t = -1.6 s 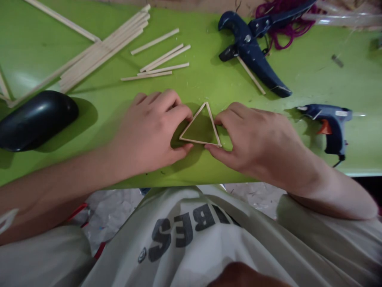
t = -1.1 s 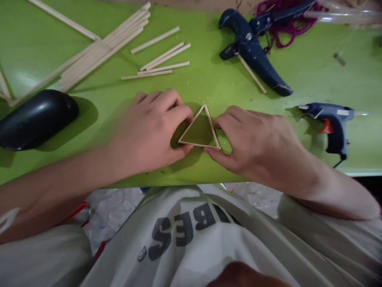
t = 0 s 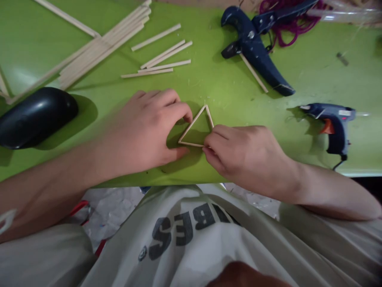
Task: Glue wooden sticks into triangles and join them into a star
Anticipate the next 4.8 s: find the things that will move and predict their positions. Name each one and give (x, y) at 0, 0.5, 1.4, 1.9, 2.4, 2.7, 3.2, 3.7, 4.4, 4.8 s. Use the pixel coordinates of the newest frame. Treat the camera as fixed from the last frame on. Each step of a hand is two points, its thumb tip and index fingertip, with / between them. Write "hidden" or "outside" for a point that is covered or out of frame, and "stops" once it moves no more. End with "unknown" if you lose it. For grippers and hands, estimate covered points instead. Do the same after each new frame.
small wooden stick triangle: (202, 132) (202, 133) (199, 139) (198, 139) (197, 138) (200, 140) (201, 134) (201, 136) (200, 128) (200, 127)
left hand: (184, 143)/(187, 125) (185, 140)/(188, 122) (192, 132)/(195, 126) (196, 140)/(193, 124) (198, 124)/(197, 128) (198, 135)/(201, 130) (199, 130)/(197, 126) (197, 133)/(195, 128) (197, 124)/(194, 126) (195, 119)/(193, 125)
right hand: (218, 146)/(219, 154) (223, 149)/(224, 157) (219, 152)/(223, 162) (205, 146)/(220, 154) (202, 145)/(218, 151) (207, 150)/(222, 151) (204, 143)/(220, 146) (206, 145)/(221, 147) (207, 131)/(226, 136) (208, 131)/(227, 136)

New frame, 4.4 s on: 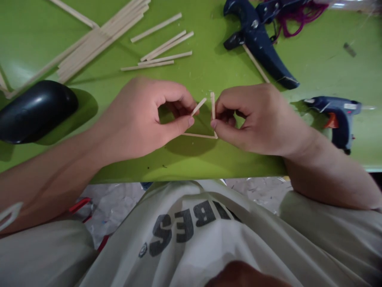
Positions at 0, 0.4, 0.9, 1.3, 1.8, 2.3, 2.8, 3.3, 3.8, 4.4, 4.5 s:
small wooden stick triangle: (202, 122) (201, 121) (198, 123) (195, 124) (195, 124) (195, 123) (196, 124) (198, 125) (200, 129) stops
left hand: (199, 118)/(196, 120) (197, 113)/(194, 119) (197, 113)/(196, 118) (193, 112)/(199, 117) (186, 110)/(196, 116) (181, 112)/(195, 115) (183, 113)/(197, 117) (184, 114)/(198, 120) (185, 114)/(200, 123) stops
right hand: (209, 125)/(228, 130) (209, 125)/(229, 130) (205, 141)/(223, 137) (208, 137)/(218, 139) (208, 140)/(214, 137) (209, 139)/(210, 141) (209, 140)/(210, 141) (205, 138)/(214, 141) (210, 132)/(229, 144) stops

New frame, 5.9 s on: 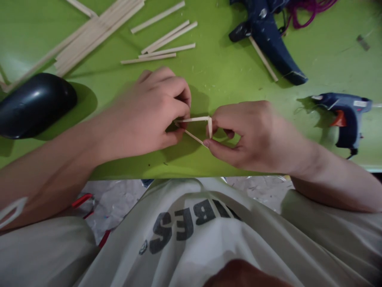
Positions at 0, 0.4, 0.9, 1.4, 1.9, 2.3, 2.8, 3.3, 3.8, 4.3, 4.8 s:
small wooden stick triangle: (199, 129) (199, 129) (199, 132) (197, 135) (197, 139) (196, 138) (199, 140) (202, 133) (235, 120) (235, 118) (244, 116)
left hand: (185, 124)/(180, 129) (185, 123)/(176, 129) (188, 129)/(176, 131) (183, 133)/(176, 136) (187, 130)/(178, 135) (184, 128)/(172, 136) (184, 130)/(182, 135) (181, 95)/(187, 94) (180, 128)/(188, 131) (177, 103)/(187, 113) (185, 104)/(194, 114)
right hand: (208, 138)/(222, 144) (205, 142)/(212, 146) (204, 142)/(211, 145) (203, 142)/(208, 148) (203, 144)/(211, 148) (200, 144)/(205, 147) (202, 146)/(207, 147) (206, 139)/(203, 142) (220, 139)/(237, 153) (222, 138)/(232, 149) (222, 132)/(234, 149)

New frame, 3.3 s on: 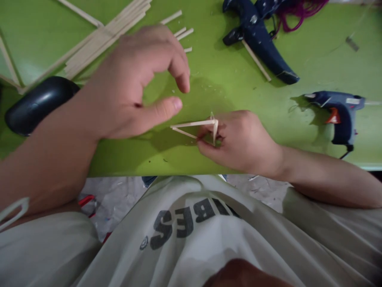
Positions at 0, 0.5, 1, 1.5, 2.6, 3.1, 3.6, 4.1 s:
small wooden stick triangle: (201, 131) (229, 116) (228, 114) (236, 111) (241, 109) stops
left hand: (178, 93)/(184, 93) (178, 124)/(186, 127) (175, 101)/(184, 110) (181, 101)/(190, 110) (190, 126)/(222, 106) (196, 115)/(199, 115) (193, 112)/(205, 118) (193, 111)/(206, 119)
right hand: (203, 136)/(201, 140) (216, 135)/(231, 147) (217, 133)/(227, 144) (217, 128)/(228, 143) (219, 127)/(230, 139) (218, 125)/(226, 137) stops

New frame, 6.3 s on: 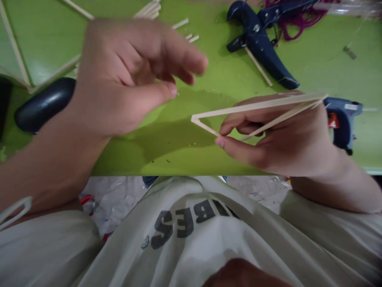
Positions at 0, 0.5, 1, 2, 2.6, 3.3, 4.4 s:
small wooden stick triangle: (251, 120) (255, 118) (240, 130) (223, 153) (240, 103) (246, 83) (262, 59)
left hand: (199, 126)/(242, 4) (188, 126)/(205, 117) (202, 103)/(225, 79) (206, 51)/(189, 51) (213, 106)/(215, 90) (222, 140)/(221, 139) (220, 132)/(210, 119)
right hand: (218, 134)/(228, 145) (218, 135)/(230, 147) (212, 144)/(225, 155) (211, 162)/(217, 169) (206, 147)/(220, 138) (203, 121)/(221, 119) (213, 123)/(225, 114)

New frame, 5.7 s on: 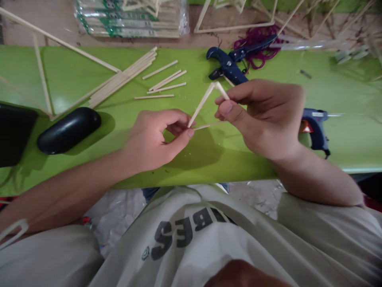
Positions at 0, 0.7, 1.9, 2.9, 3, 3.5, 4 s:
small wooden stick triangle: (214, 112) (197, 128) (198, 138) (183, 109) (184, 109) (191, 107) (198, 105)
left hand: (194, 132)/(195, 133) (195, 131)/(204, 128) (199, 137)/(207, 137) (223, 81)/(218, 64) (221, 83)/(212, 72) (173, 92)/(170, 99) (171, 115)/(191, 87)
right hand: (215, 106)/(219, 109) (200, 136)/(200, 134) (203, 142)/(201, 146) (208, 126)/(203, 104) (207, 128)/(206, 104) (215, 112)/(217, 94) (219, 101)/(218, 96)

